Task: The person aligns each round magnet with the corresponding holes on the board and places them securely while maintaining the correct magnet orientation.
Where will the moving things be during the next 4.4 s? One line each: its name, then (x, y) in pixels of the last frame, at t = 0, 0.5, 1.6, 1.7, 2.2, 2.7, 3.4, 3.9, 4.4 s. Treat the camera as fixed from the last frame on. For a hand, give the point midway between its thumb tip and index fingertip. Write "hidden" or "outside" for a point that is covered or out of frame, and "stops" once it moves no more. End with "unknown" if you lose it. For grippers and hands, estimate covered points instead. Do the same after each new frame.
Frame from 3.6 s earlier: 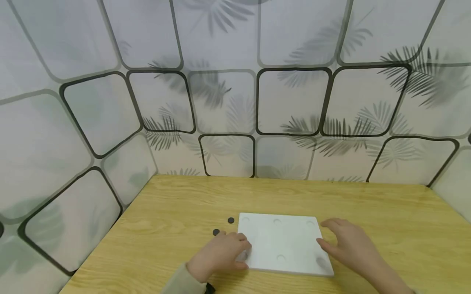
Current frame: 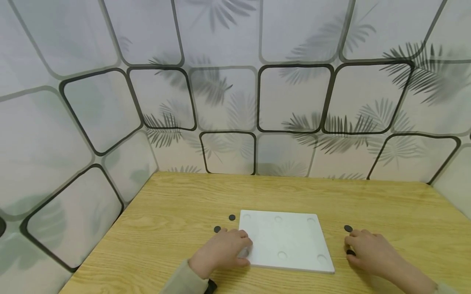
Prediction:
round black magnet: (351, 253) (351, 253) (352, 255) (352, 255) (347, 255) (337, 253) (324, 251) (323, 256) (323, 258)
right hand: (346, 256) (348, 256) (354, 258) (356, 259) (350, 257) (340, 255) (326, 253) (324, 259) (324, 262)

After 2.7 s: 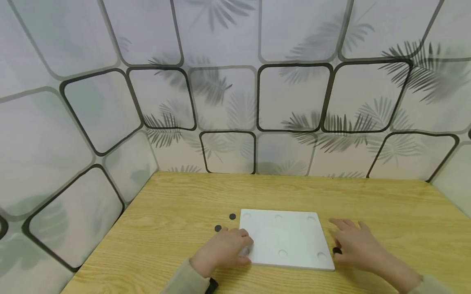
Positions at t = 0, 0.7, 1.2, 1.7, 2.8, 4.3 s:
round black magnet: (337, 251) (324, 249) (323, 254) (323, 256) stops
right hand: (340, 253) (326, 251) (324, 257) (324, 260) (324, 259) (340, 245)

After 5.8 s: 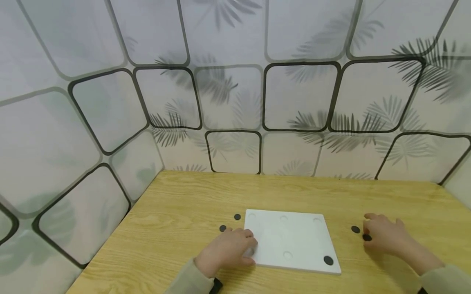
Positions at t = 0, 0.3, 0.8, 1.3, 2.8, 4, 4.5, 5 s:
round black magnet: (366, 238) (366, 238) (366, 238) (367, 238) (363, 240) (356, 237) (343, 229) (329, 223)
right hand: (365, 240) (364, 238) (369, 238) (370, 239) (367, 242) (360, 239) (346, 231) (332, 224)

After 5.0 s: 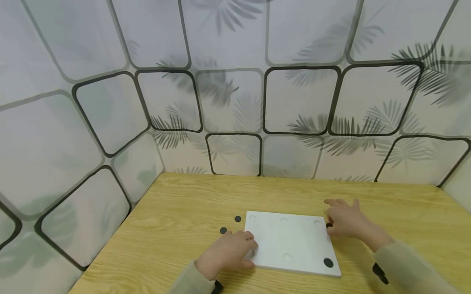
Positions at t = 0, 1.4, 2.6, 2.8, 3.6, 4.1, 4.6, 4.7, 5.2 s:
round black magnet: (329, 225) (317, 219) (317, 222) stops
right hand: (332, 227) (319, 220) (319, 224) (319, 224) (319, 225) (318, 225) (318, 224) (319, 223) (326, 222)

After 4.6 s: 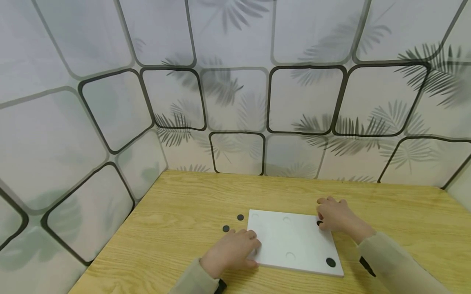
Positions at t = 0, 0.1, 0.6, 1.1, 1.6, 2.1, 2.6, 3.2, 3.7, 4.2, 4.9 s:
right hand: (321, 224) (322, 223) (329, 222) (339, 223) (344, 225) (346, 226) (349, 227) (353, 229) (353, 230) (353, 232) (357, 232)

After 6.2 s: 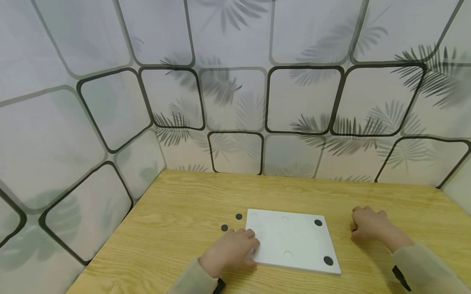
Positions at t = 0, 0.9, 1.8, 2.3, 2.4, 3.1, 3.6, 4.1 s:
round black magnet: hidden (352, 230) (341, 229) (336, 229) (335, 229) (331, 230) (326, 229) (319, 229)
right hand: (358, 232) (355, 231) (342, 229) (337, 230) (336, 231) (333, 232) (328, 232) (321, 231)

